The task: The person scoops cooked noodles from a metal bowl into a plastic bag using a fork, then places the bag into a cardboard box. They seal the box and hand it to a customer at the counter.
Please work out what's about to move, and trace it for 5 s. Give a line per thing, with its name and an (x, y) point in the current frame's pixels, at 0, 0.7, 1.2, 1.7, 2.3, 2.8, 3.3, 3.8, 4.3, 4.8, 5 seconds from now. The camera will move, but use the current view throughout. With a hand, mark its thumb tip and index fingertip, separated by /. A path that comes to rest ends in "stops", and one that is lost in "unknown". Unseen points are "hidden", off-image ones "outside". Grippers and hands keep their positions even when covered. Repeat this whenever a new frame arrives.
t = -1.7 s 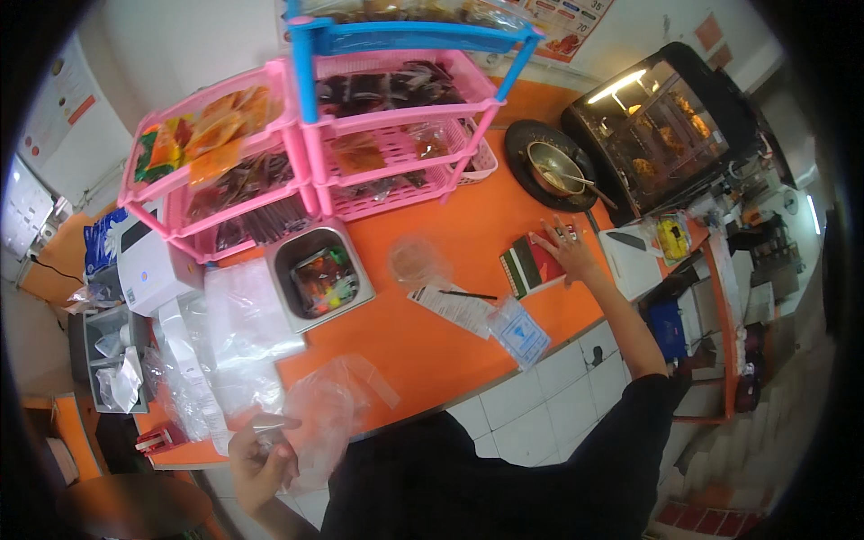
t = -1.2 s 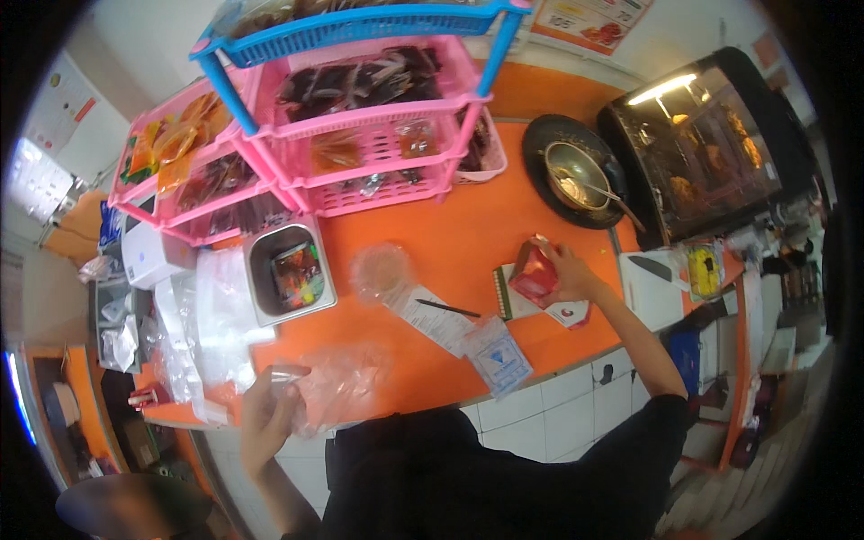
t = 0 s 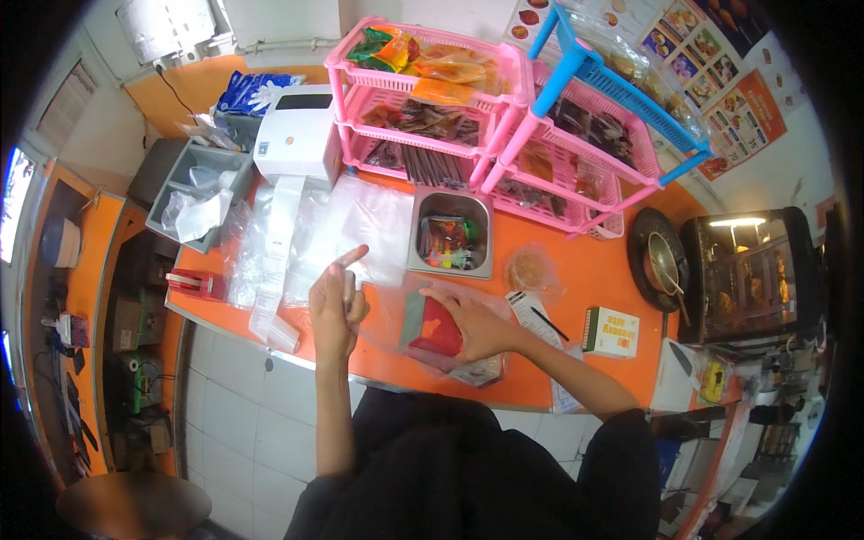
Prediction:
clear plastic bag: (439, 324) (422, 327) (449, 337) (475, 345) (477, 347) (467, 348) (445, 343) (393, 316) (374, 312) (391, 316) (388, 308)
red food box: (443, 333) (445, 349) (440, 348) (435, 356) (435, 356) (435, 356) hidden hidden hidden hidden hidden
white and green food box with yellow lettering: (612, 332) (612, 332) (612, 332) (609, 335) (636, 342) (432, 306) (436, 352) (415, 348) stops
left hand: (336, 262)/(364, 254) (397, 234)/(430, 247) (379, 301)/(395, 301) (374, 309)/(380, 314) (371, 320)/(383, 330) (374, 312)/(382, 323) (356, 312)/(369, 325) (339, 329)/(352, 335) (334, 305)/(343, 308) (352, 282)/(369, 281) (362, 278)/(373, 274)
right hand: (443, 361)/(424, 292) (425, 365)/(406, 338) (455, 374)/(444, 344) (603, 362)/(604, 315) (626, 365)/(656, 302) (420, 350)/(442, 285) (458, 387)/(449, 348) (414, 180)/(421, 177) (435, 216)/(440, 217) (465, 330)/(457, 328) (427, 335)/(426, 324)

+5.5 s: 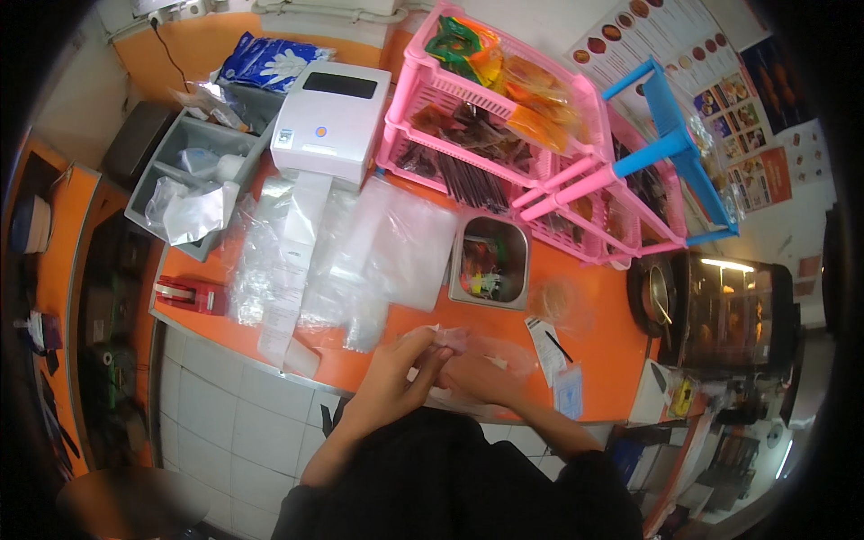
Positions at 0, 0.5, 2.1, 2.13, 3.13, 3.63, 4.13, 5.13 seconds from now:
clear plastic bag: (473, 364) (449, 366) (466, 379) (465, 380) (465, 380) (486, 379) (485, 379) (477, 388)
paper receipt: (547, 348) (547, 348) (547, 348) (547, 348) (547, 348) (547, 348) (535, 337) (515, 398)
left hand: (444, 352)/(449, 343) (426, 388)/(436, 384) (426, 364)/(437, 348) (424, 360)/(434, 344) (424, 357)/(436, 354) (422, 359)/(427, 358) (403, 370)/(397, 363) (413, 379)/(413, 362)
right hand: (436, 365)/(425, 351) (430, 164)/(416, 157) (442, 345)/(434, 333) (443, 346)/(435, 334) (442, 191)/(442, 175) (571, 382)/(578, 376) (531, 358)/(547, 347) (525, 396)/(515, 372)

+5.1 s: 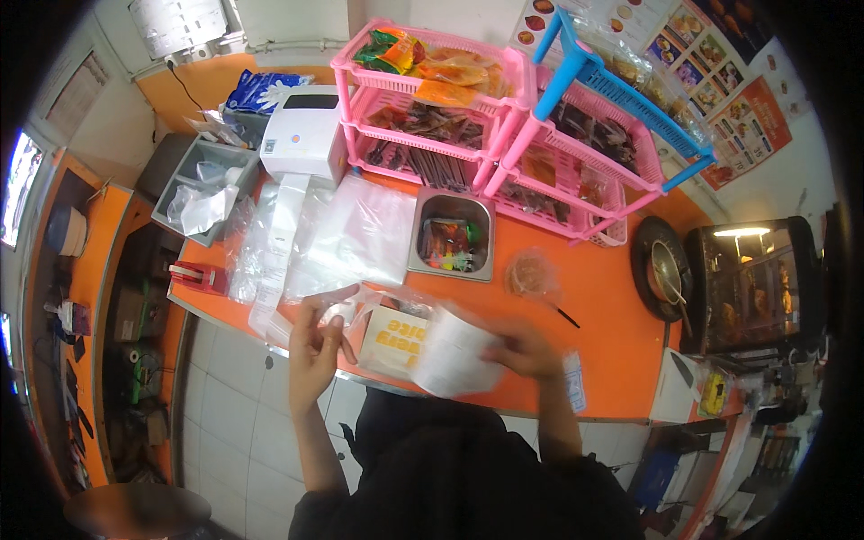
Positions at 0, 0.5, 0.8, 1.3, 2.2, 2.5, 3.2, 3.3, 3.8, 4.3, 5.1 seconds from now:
clear plastic bag: (405, 335) (405, 339) (425, 334) (428, 343) (420, 344) (410, 343) (415, 340) (414, 339) (410, 343) (402, 344) (400, 342)
paper receipt: (456, 355) (421, 333) (447, 345) (447, 348) (413, 341) (404, 336) (385, 325) stops
drink cup in a clear bag: (531, 275) (531, 275) (531, 275) (531, 275) (531, 275) (531, 275) (531, 275) (531, 275) (534, 274) (453, 310) (448, 307)
left hand: (336, 315)/(339, 300) (366, 305)/(355, 270) (401, 323)/(385, 281) (460, 359)/(447, 325) (464, 359)/(457, 347) (408, 351)/(402, 340) (442, 341)/(423, 313) (431, 337)/(424, 320) (421, 344)/(420, 330) (437, 336)/(428, 316) (434, 336)/(431, 323)
right hand: (472, 357)/(460, 331) (416, 318)/(397, 324) (438, 340)/(430, 323) (491, 382)/(494, 362) (497, 352)/(502, 349) (409, 333)/(393, 304) (360, 389)/(362, 383) (370, 374)/(374, 367) (541, 275)/(549, 252) (418, 318)/(424, 313) (415, 346)/(401, 326)

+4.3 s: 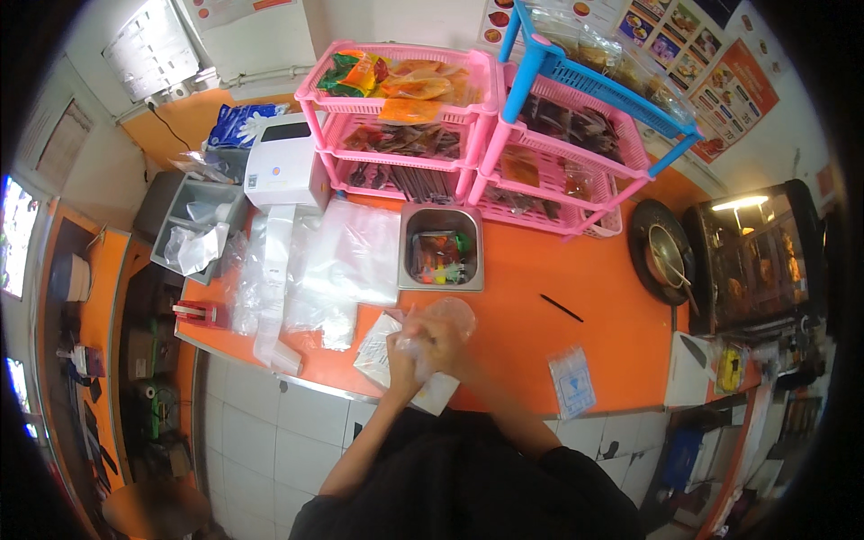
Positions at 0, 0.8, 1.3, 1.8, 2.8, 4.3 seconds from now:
small red cable tie: hidden hidden hidden (435, 276) (451, 315) hidden
left hand: (436, 349)/(425, 330) (434, 349)/(430, 336) (433, 350)/(431, 333) (429, 360)/(430, 349) (419, 349)/(418, 343) (440, 358)/(444, 351)
right hand: (412, 336)/(418, 329) (414, 362)/(397, 345) (425, 359)/(409, 341) (446, 288)/(439, 286) (459, 300)/(452, 301) (433, 334)/(430, 331)

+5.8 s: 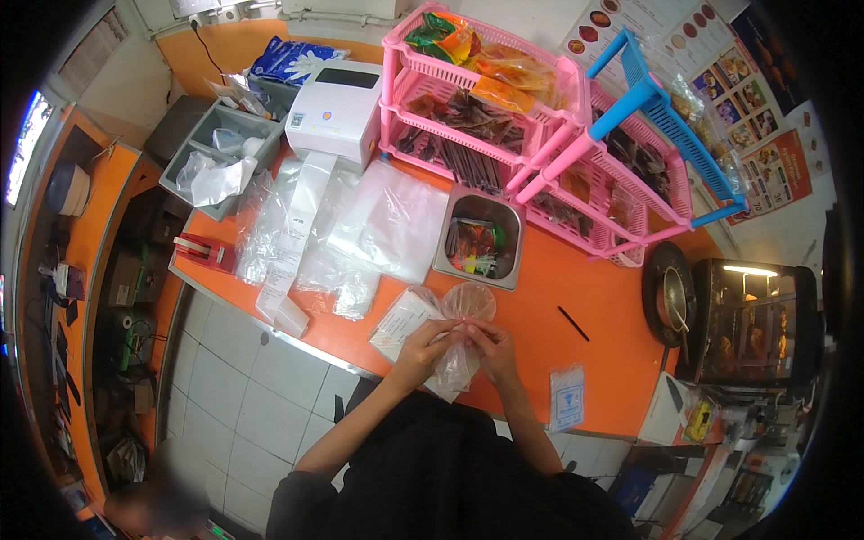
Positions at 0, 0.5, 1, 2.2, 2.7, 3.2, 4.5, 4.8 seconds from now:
clear plastic bag: (427, 342) (427, 340) (428, 342) (382, 386) (181, 424) (80, 370) hidden hidden
white and green food box with yellow lettering: (424, 344) (424, 344) (424, 344) (380, 390) (181, 428) (82, 373) hidden hidden
paper receipt: (404, 324) (404, 324) (404, 324) (360, 371) (160, 413) (73, 368) hidden hidden
drink cup in a clear bag: (468, 306) (469, 306) (466, 306) (435, 337) (198, 371) (78, 325) hidden hidden
left hand: (451, 343)/(461, 331) (450, 343)/(462, 330) (443, 340)/(458, 329) (343, 396)/(365, 385) (207, 384)/(229, 360) (124, 356)/(133, 336) (28, 239)/(29, 234) unknown
right hand: (469, 329)/(463, 317) (467, 329)/(463, 318) (468, 319)/(466, 320) (398, 396)/(390, 386) (210, 428)/(195, 421) (86, 357)/(79, 354) unknown

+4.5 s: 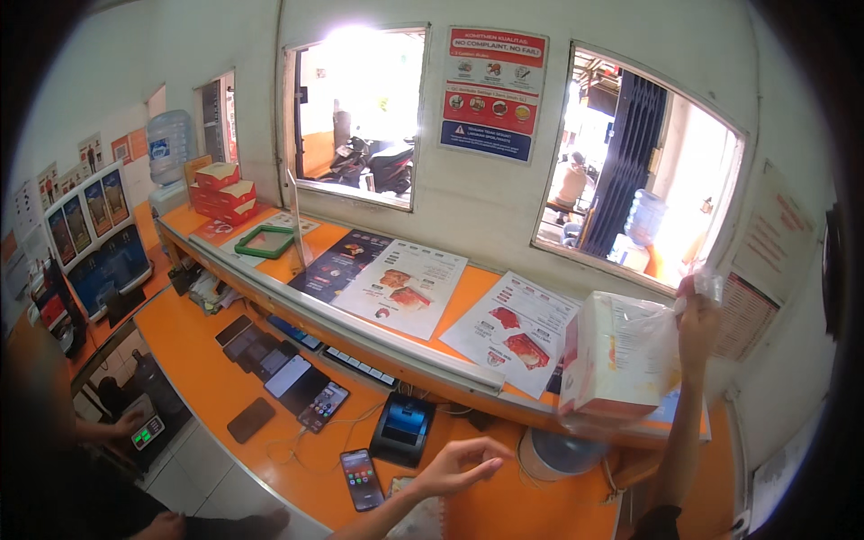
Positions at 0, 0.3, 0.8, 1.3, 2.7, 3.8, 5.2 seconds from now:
clear plastic bag: (621, 359) (618, 348) (606, 349) (603, 356) (603, 356) (603, 356) hidden
paper receipt: (636, 317) (620, 320) (606, 321) hidden (603, 321) (603, 321) hidden
translucent blue bucket lid: (563, 450) (563, 450) (563, 450) (563, 450) (466, 452) (543, 460) (614, 508)
left hand: (502, 462)/(511, 448) (573, 403)/(560, 343) (572, 404)/(563, 351) (552, 469)/(548, 466) (432, 417)/(441, 413) (502, 420)/(504, 423) unknown
right hand: (691, 285)/(681, 297) (664, 284)/(653, 290) (657, 328)/(659, 312) (611, 467)/(615, 457) (550, 447)/(559, 434) (583, 464)/(601, 445) unknown

